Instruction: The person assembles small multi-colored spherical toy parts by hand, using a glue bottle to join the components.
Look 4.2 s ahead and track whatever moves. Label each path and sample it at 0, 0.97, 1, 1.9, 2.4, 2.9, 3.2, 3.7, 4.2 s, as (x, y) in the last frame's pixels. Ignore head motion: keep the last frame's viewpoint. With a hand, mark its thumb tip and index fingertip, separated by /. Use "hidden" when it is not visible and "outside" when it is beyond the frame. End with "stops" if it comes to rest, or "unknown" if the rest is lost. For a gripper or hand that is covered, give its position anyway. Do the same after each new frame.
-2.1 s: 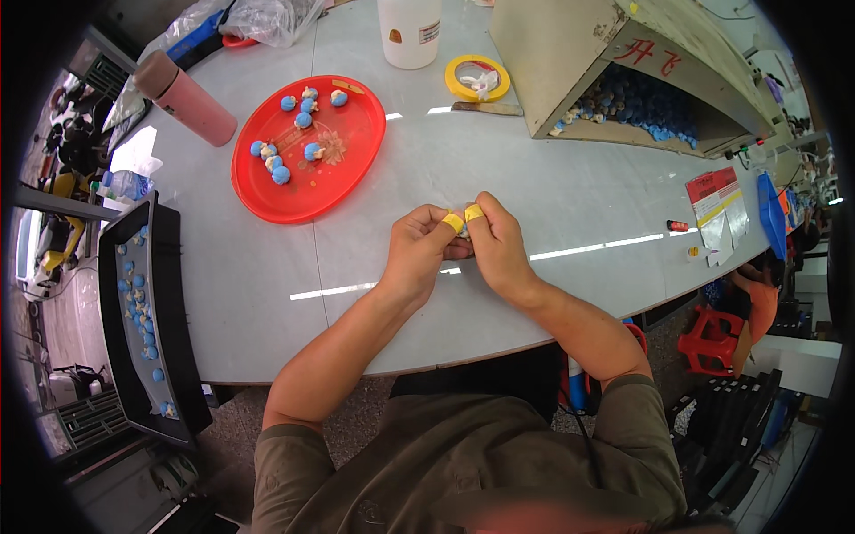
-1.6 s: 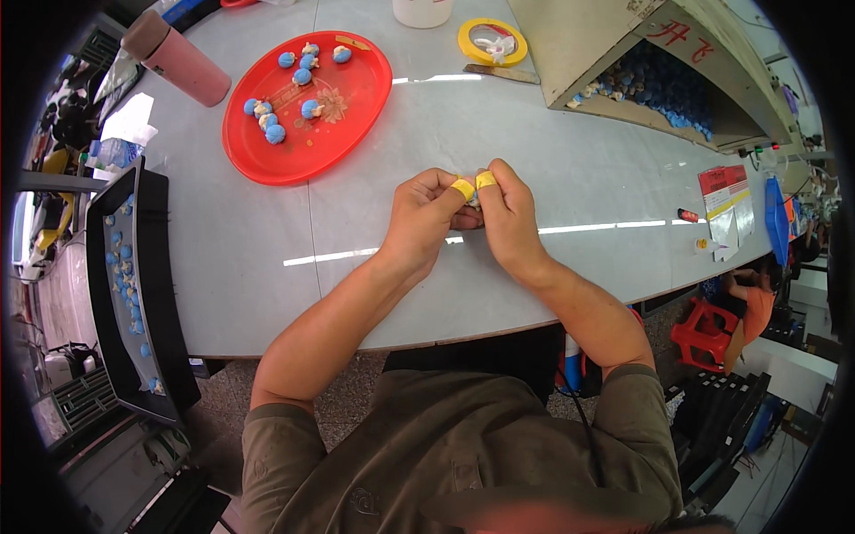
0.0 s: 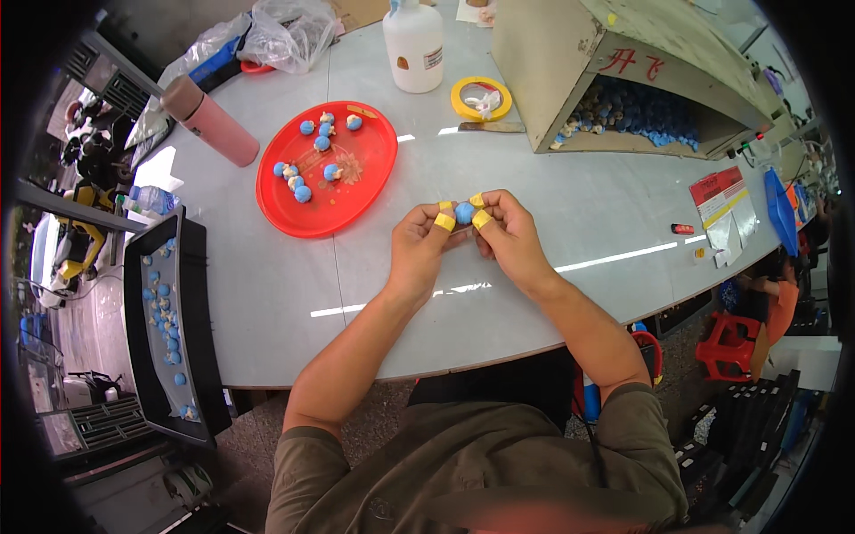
blue and white ball-shaped toy figure: (465, 212) (468, 227) (468, 228) (464, 225) (465, 228) (465, 226) (461, 223) (355, 171) (334, 143)
left hand: (454, 209)/(455, 206) (460, 232)/(466, 222) (460, 232)/(466, 223) (459, 229)/(462, 220) (462, 234)/(462, 224) (460, 233)/(462, 223) (456, 233)/(459, 221) (347, 184)/(361, 169) (377, 181)/(392, 169)
right hand: (478, 213)/(475, 209) (481, 228)/(476, 223) (482, 229)/(476, 223) (484, 229)/(474, 219) (483, 231)/(474, 222) (482, 229)/(475, 220) (480, 228)/(472, 220) (541, 169)/(539, 159) (593, 137)/(598, 122)

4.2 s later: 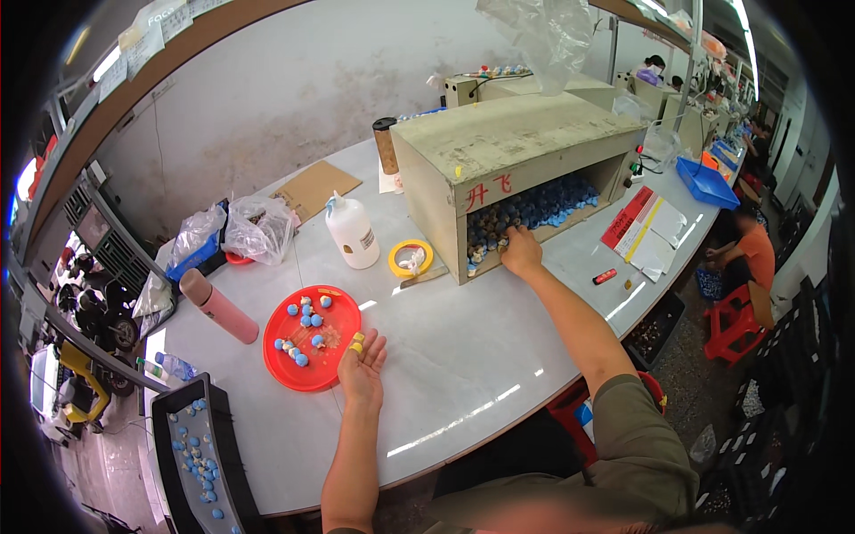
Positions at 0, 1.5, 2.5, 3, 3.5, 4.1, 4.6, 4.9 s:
small translucent glue bottle: (631, 282) (592, 281) (465, 363) (464, 368) (463, 376) (464, 371) (462, 369) (478, 349)
left hand: (354, 342)/(364, 331) (430, 367)/(434, 361) (441, 371)/(447, 367) (438, 368)/(444, 364) (435, 365)/(441, 363) (437, 367)/(443, 365) (435, 365)/(443, 364) (430, 366)/(438, 361)
right hand: (509, 248)/(509, 234) (582, 285)/(590, 273) (460, 367)/(458, 354) (457, 372)/(457, 360) (456, 378)/(456, 366) (456, 374)/(458, 362) (454, 373)/(455, 361) (471, 355)/(471, 340)

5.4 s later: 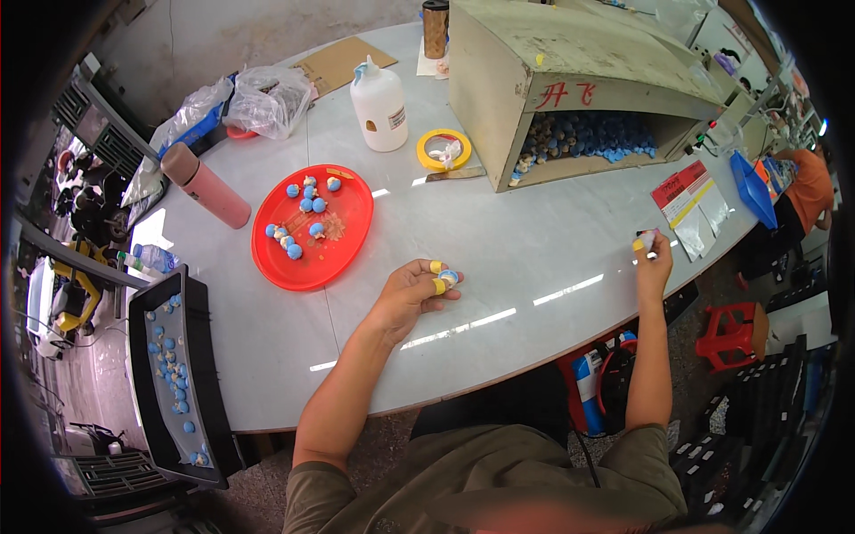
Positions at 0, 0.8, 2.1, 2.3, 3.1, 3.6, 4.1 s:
blue and white ball-shaped toy figure: (449, 279) (439, 274) (444, 259) (444, 257) (448, 263) stops
small blue toy cap piece: hidden hidden (513, 201) (456, 252) (455, 261) stops
left hand: (443, 277)/(447, 270) (438, 275)/(440, 266) (442, 262)/(439, 255) (442, 257)/(440, 251) (439, 262)/(443, 254) stops
right hand: (637, 239)/(646, 234) (582, 177)/(583, 164) (525, 198)/(523, 184) (467, 251)/(460, 239) (458, 265)/(460, 248) stops

